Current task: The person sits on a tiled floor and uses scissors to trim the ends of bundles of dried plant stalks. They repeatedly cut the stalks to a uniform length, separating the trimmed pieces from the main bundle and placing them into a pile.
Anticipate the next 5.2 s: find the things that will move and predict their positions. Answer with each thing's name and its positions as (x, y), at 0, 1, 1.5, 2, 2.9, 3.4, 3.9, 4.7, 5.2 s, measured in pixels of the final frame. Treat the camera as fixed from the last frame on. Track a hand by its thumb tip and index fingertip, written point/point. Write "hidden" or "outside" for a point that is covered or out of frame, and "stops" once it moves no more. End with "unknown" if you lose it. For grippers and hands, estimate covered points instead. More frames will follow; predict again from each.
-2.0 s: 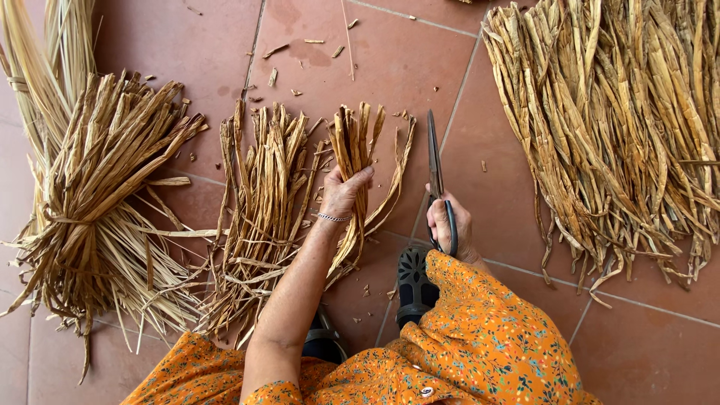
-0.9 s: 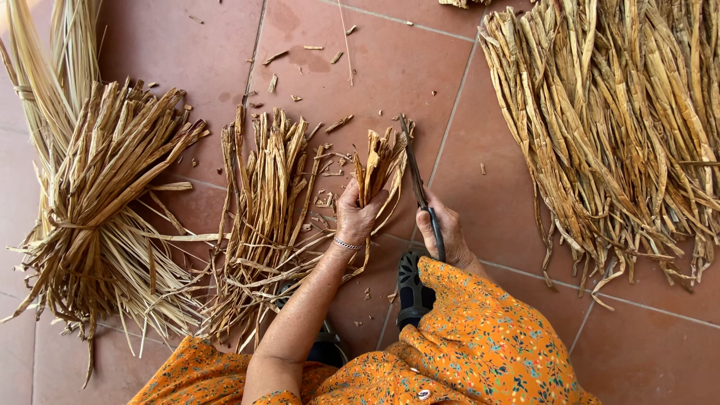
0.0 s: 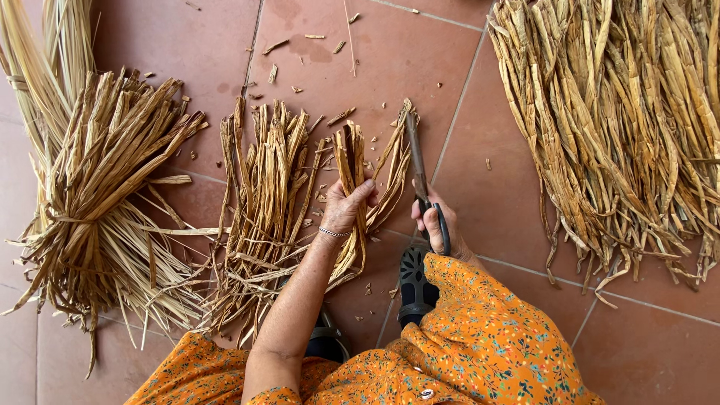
black-handled scissors: (423, 186) (429, 188) (416, 198) (414, 196) (424, 190) (417, 200) (413, 195) (424, 189) (418, 149)
left hand: (370, 183)/(371, 176) (375, 182)/(372, 170) (368, 182)/(367, 177) (368, 185)/(367, 180) (368, 168)/(368, 165) (366, 177)/(365, 173) (372, 184)/(368, 179) (365, 181)/(363, 175) (377, 189)/(373, 178)
right hand: (431, 210)/(417, 181) (425, 199)/(416, 189) (420, 209)/(412, 192) (416, 220)/(415, 184) (424, 203)/(416, 191) (421, 205)/(413, 202) (415, 215)/(414, 181) (428, 202)/(415, 194) (394, 179)/(403, 153)

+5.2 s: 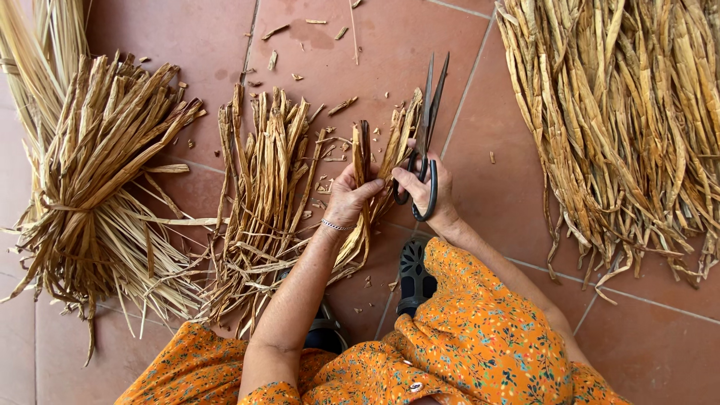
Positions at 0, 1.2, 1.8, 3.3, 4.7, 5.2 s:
black-handled scissors: (424, 141) (412, 180) (412, 183) (410, 185) (413, 183) (406, 168)
bunch of dried stalks: (363, 189) (356, 188) (358, 189) (366, 183) (375, 183) (374, 175)
left hand: (380, 181)/(377, 169) (362, 167)/(366, 165) (367, 170)/(369, 170) (370, 168)/(372, 164) (368, 162)/(373, 163) (365, 146)/(371, 148)
right hand: (399, 172)/(409, 144) (428, 196)/(405, 173) (415, 191)/(405, 180) (412, 199)/(409, 181) (411, 197)/(410, 179) (411, 174)/(396, 176)

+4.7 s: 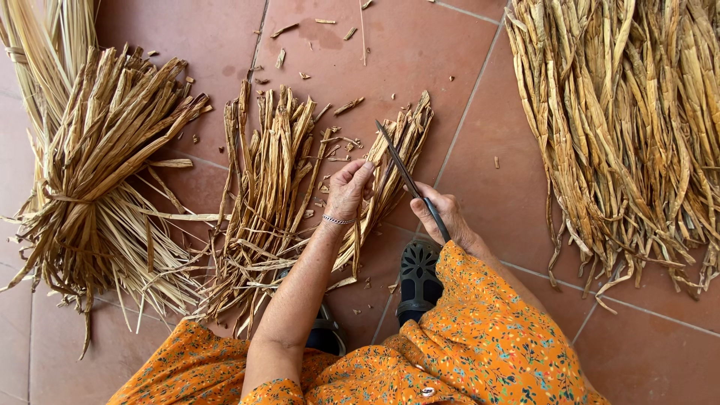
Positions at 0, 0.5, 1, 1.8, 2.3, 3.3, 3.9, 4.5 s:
black-handled scissors: (414, 187) (408, 171) (462, 100) (456, 103) (468, 108) stops
left hand: (369, 165)/(375, 166) (367, 148)/(372, 151) (358, 156)/(358, 155) (390, 177)/(377, 172) (400, 208)/(395, 182) (400, 203)/(398, 169) (391, 183)/(395, 175) (384, 175)/(381, 158)
right hand: (412, 201)/(411, 183) (413, 178)/(397, 180) (455, 119)/(451, 103) (451, 136)/(460, 120) (445, 106)/(423, 90) (411, 134)/(410, 119) (406, 131)/(408, 129) (421, 126)/(431, 101)

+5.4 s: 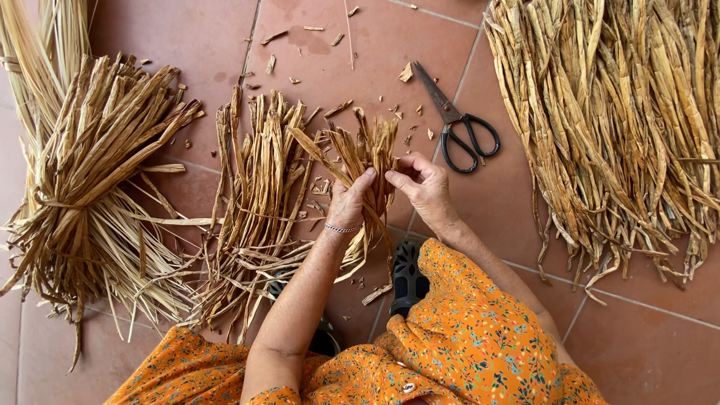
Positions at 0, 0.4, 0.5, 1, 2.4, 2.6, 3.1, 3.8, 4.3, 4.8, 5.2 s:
bunch of dried stalks: (371, 186) (371, 186) (371, 186) (367, 190) (382, 194) (382, 192) (380, 198) (386, 198) (390, 197) (396, 197) (393, 173)
left hand: (371, 173)/(371, 163) (370, 171)/(368, 163) (370, 172)/(367, 162) (369, 174)/(368, 168) (388, 189)/(387, 183) (388, 186)/(389, 181) (388, 183)/(378, 166) (383, 179)/(387, 177) (398, 190)/(387, 173) (393, 193)/(394, 180) (416, 205)/(394, 153)
right hand: (390, 175)/(390, 166) (384, 177)/(389, 167) (383, 176)/(388, 167) (413, 154)/(409, 149) (404, 156)/(403, 157) (399, 157)/(395, 157) (393, 169)/(389, 169) (399, 162)/(395, 168) (398, 165)/(395, 158) (400, 165)/(390, 162) (404, 152)/(404, 130)

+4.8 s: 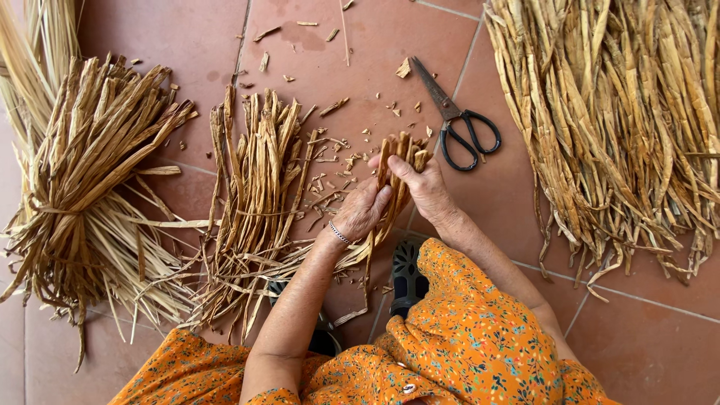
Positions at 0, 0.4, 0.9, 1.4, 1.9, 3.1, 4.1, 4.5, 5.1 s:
black-handled scissors: (450, 111) (450, 111) (450, 111) (450, 111) (450, 111) (450, 111) (450, 111) (466, 104) (450, 109)
bunch of dried stalks: (391, 194) (391, 171) (449, 86) outside (320, 193) (467, 117) (547, 126) stops
few dried stalk strips: hidden hidden hidden (289, 156) (289, 156) (289, 156) (289, 156) (288, 140) (290, 153)
left hand: (389, 189)/(389, 176) (411, 201)/(388, 148) (356, 175)/(342, 153) (316, 160)/(280, 122) (346, 192)/(324, 121) (466, 90)/(469, 92) (407, 187)/(410, 180) (323, 154)/(315, 150) (321, 156)/(319, 150)
right hand: (394, 161)/(384, 158) (397, 147)/(397, 125) outside unknown

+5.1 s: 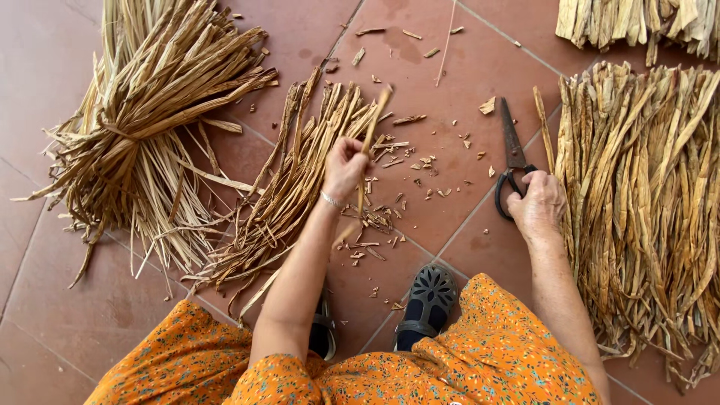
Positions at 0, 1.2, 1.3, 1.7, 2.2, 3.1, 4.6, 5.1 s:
black-handled scissors: (515, 162) (478, 216) (475, 216) (473, 215) (465, 207) (465, 211) stops
few dried stalk strips: (366, 152) (436, 194) (435, 194) (434, 195) (362, 165) (410, 196) (402, 191) (412, 193)
left hand: (365, 156)/(365, 150) (421, 192)/(422, 194) (420, 192)/(421, 194) (420, 193)/(421, 196) (362, 168)/(349, 167) (412, 203)/(405, 198) (396, 184)/(396, 183) (400, 192)/(399, 186)
right hand: (516, 196)/(528, 179) (465, 240)/(457, 208) (462, 238)/(458, 207) (456, 229)/(453, 211) (450, 223)/(446, 207) (456, 217)/(439, 214) (454, 223)/(439, 204) (447, 220)/(442, 208)

